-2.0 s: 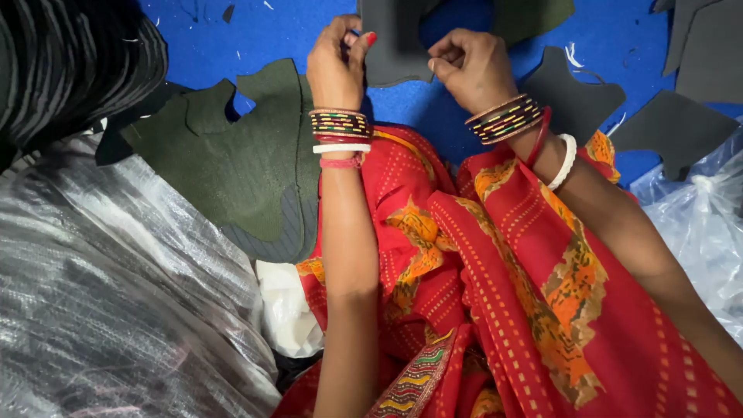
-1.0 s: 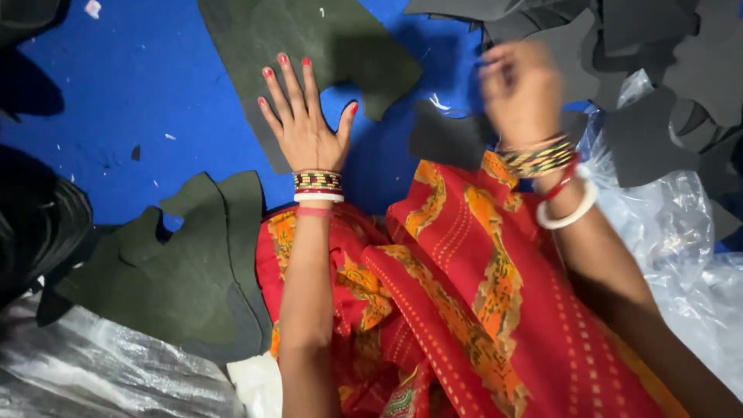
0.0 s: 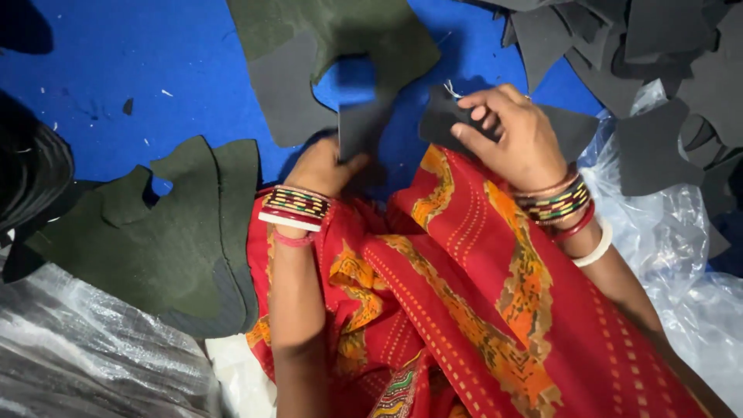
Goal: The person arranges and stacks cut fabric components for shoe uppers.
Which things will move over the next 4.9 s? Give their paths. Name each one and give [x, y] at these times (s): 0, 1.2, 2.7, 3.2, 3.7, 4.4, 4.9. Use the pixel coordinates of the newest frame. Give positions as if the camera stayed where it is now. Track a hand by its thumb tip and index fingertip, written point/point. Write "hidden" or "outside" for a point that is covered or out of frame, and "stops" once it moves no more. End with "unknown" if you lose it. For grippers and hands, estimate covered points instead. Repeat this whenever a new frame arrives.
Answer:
small gray fabric piece: [288, 91] [288, 91] [328, 54] [319, 46] [323, 93] stops
small gray fabric piece: [363, 130] [392, 163] stops
small gray fabric piece: [450, 118] [408, 60] [434, 36] stops
left hand: [367, 156]/[363, 144] [401, 106]/[374, 66] [357, 87]/[354, 72] [341, 71]/[335, 47] [493, 71]/[505, 42] [338, 34]/outside outside
right hand: [455, 134]/[454, 112] [441, 52]/[444, 33] [360, 65]/outside unknown

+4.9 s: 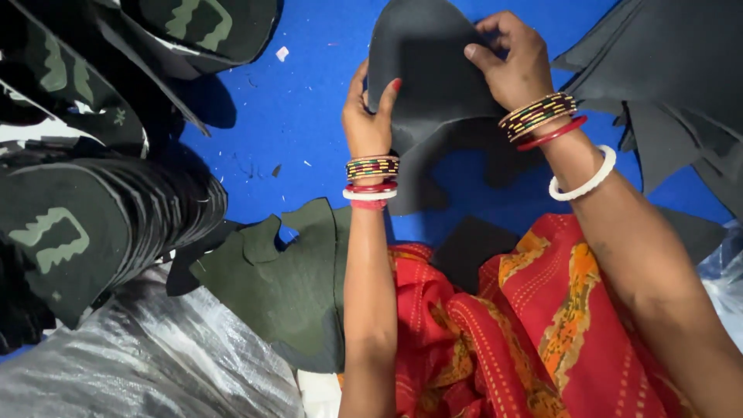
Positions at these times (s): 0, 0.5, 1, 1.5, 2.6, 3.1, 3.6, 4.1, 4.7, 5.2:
olive green shoe upper: [276, 284] [276, 284] [276, 284] [276, 284] [276, 284] [276, 284] [264, 268] [261, 274] [248, 289] [319, 231]
left hand: [396, 84]/[370, 60] [392, 86]/[346, 74] [378, 107]/[365, 105] [430, 117]/[393, 77] [433, 114]/[397, 75] [426, 116]/[382, 73] [338, 311]/[289, 291] [306, 341]/[276, 342] [337, 315]/[290, 299] [358, 316]/[273, 315]
right hand: [469, 50]/[481, 31] [469, 53]/[494, 25] [480, 59]/[495, 32] [394, 130]/[401, 78] [382, 69]/[383, 22] [394, 97]/[392, 58] unknown

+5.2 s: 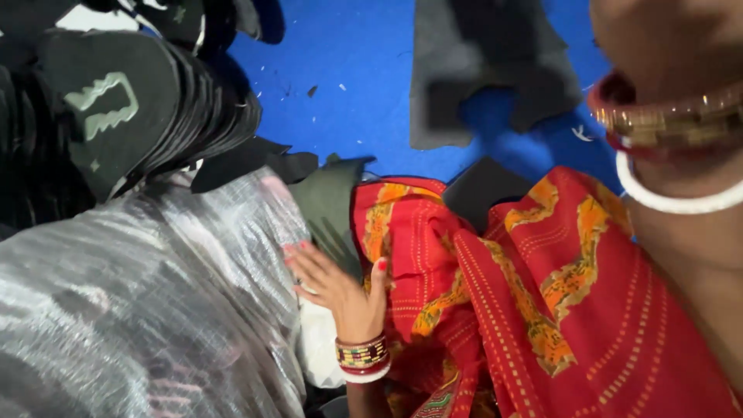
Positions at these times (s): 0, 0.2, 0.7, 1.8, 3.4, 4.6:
small gray fabric piece: [482, 189] [482, 189] [482, 189] [482, 189] [482, 189] [441, 103]
olive green shoe upper: [374, 159] [409, 140] [517, 81] [494, 52] [553, 72] [553, 72]
left hand: [386, 256]/[309, 237] [485, 230]/[382, 165] [437, 90]/[431, 63] [446, 91]/[422, 59] [451, 138]/[447, 134] [420, 112]/[416, 97]

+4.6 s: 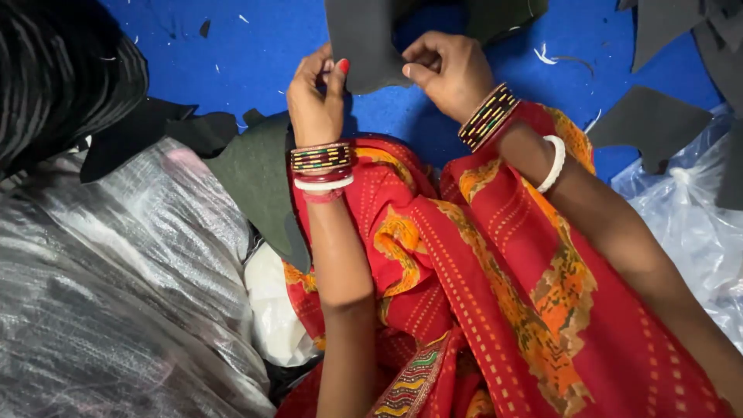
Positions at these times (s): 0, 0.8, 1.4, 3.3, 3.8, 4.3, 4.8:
small gray fabric piece: [366, 44] [368, 53] [349, 56] [367, 39] stops
small gray fabric piece: [650, 124] [650, 124] [650, 124] [500, 24] [506, 3] outside outside
left hand: [341, 63]/[332, 42] [343, 66]/[333, 59] [451, 33]/outside [469, 63]/[457, 29] [479, 63]/[471, 43] [480, 64]/[471, 40] [487, 68]/[482, 45]
right hand: [405, 67]/[409, 57] [408, 64]/[412, 62] [596, 74]/[589, 64] unknown

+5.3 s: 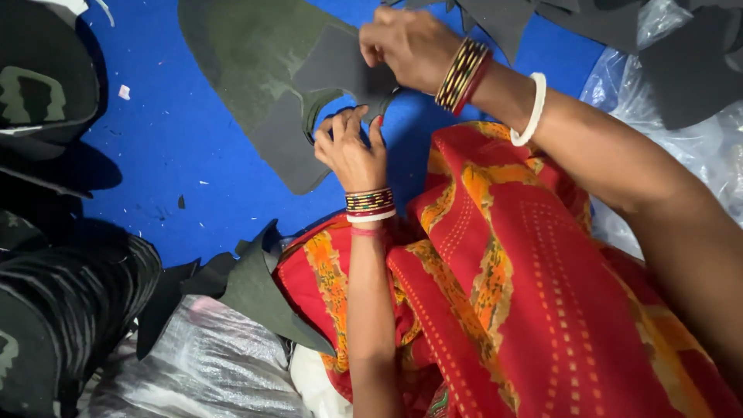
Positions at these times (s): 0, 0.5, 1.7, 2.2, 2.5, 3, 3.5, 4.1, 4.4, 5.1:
small gray fabric piece: [288, 142] [288, 142] [322, 132] [312, 182] stops
small gray fabric piece: [342, 64] [327, 68] hidden [359, 119] stops
large gray toe lining: hidden hidden hidden hidden hidden [300, 76] [265, 73] [258, 72] [261, 67] [276, 78]
left hand: [379, 120]/[362, 107] [372, 129]/[350, 108] [350, 129]/[249, 130] [329, 123]/[234, 137] [319, 124]/[243, 116] [313, 134]/[305, 120] [248, 145]/[213, 129] [242, 136]/[214, 126] [236, 136]/[218, 123] [239, 137]/[241, 142]
right hand: [378, 57]/[374, 58] [349, 74]/[346, 59] [296, 90]/[273, 1] unknown

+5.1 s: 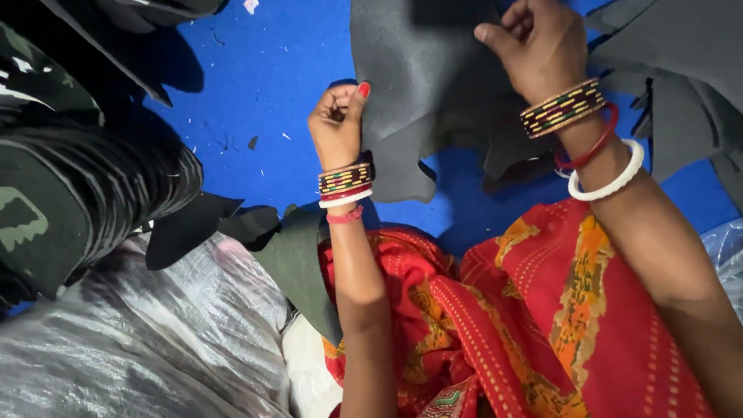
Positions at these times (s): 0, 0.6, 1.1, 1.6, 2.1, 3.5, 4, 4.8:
large gray toe lining: [424, 58] [439, 48] [439, 48] [439, 48] [439, 48] hidden hidden hidden
olive green shoe upper: [296, 265] [296, 265] [296, 265] [296, 265] [313, 238] [425, 125] [437, 77] [437, 72]
left hand: [362, 88]/[359, 93] [425, 94]/[403, 48] [440, 104]/[424, 79] [448, 136]/[407, 100] [347, 267]/[284, 249] [375, 170]/[322, 111] [413, 104]/[369, 69] [433, 150]/[375, 94]
right hand: [482, 34]/[510, 29] [445, 83]/[459, 22] [377, 30]/outside [385, 96]/[373, 45] [371, 133]/[365, 96] [486, 107]/[469, 53] [483, 61]/[514, 17] [471, 142]/[530, 66]

